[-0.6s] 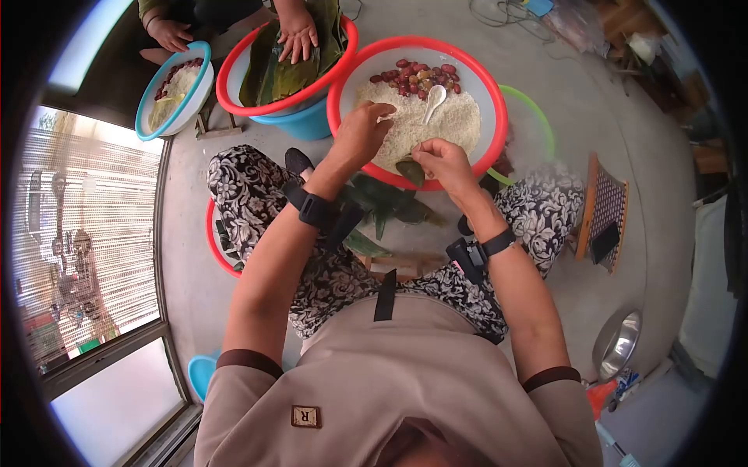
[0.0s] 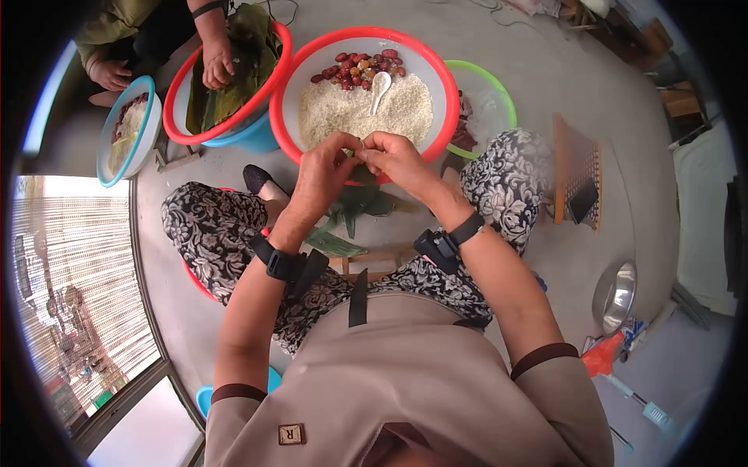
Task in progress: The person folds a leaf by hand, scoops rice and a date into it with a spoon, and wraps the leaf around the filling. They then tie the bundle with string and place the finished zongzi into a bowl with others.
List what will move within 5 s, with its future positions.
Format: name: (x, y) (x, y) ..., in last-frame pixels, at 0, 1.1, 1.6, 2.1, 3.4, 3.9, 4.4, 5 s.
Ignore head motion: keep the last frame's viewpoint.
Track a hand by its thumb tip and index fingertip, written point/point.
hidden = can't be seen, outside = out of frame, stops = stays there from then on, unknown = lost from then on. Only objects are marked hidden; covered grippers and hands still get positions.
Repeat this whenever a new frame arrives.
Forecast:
green leaf-wrapped zongzi with string: (361, 170) (361, 168) (357, 165) (355, 164) (353, 145) (307, 121) (148, 235) (196, 275)
left hand: (358, 160)/(357, 147) (353, 157)/(351, 150) (352, 155)/(352, 160) (354, 153)/(353, 159) (356, 150)/(351, 134) (284, 119)/(306, 113) (134, 238)/(144, 235) (190, 283)/(197, 282)
right hand: (359, 154)/(361, 159) (364, 155)/(362, 136) (365, 157)/(367, 144) (362, 156)/(365, 154) (364, 148)/(362, 134) (378, 125)/(371, 121) (398, 114)/(389, 110) (393, 95)/(389, 95)

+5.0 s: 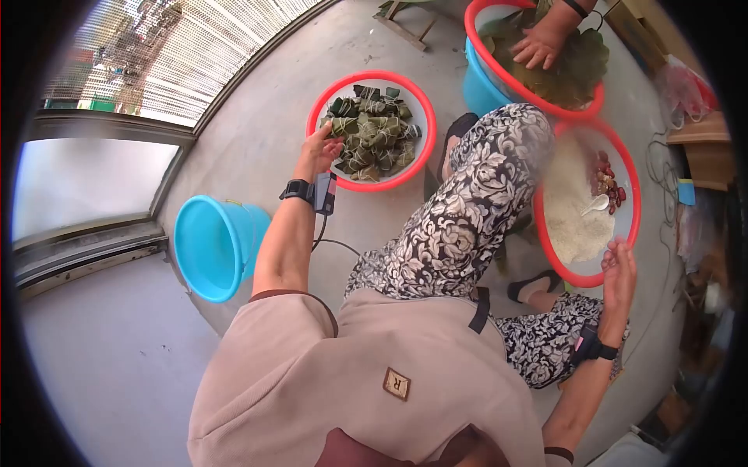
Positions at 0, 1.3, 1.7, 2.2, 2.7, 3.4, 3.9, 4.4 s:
left hand: (328, 125)/(332, 131) (403, 223)/(404, 219) (381, 227)/(381, 229) (278, 213)/(262, 191) (307, 202)/(301, 185) (473, 56)/(473, 39) (561, 117)/(558, 103) (551, 125)/(554, 110)
right hand: (622, 245)/(618, 238) (612, 239)/(607, 233) (611, 224)/(604, 220) (612, 229)/(606, 224) (609, 229)/(603, 225) (621, 235)/(614, 230) (627, 236)/(621, 229) (623, 223)/(619, 219)

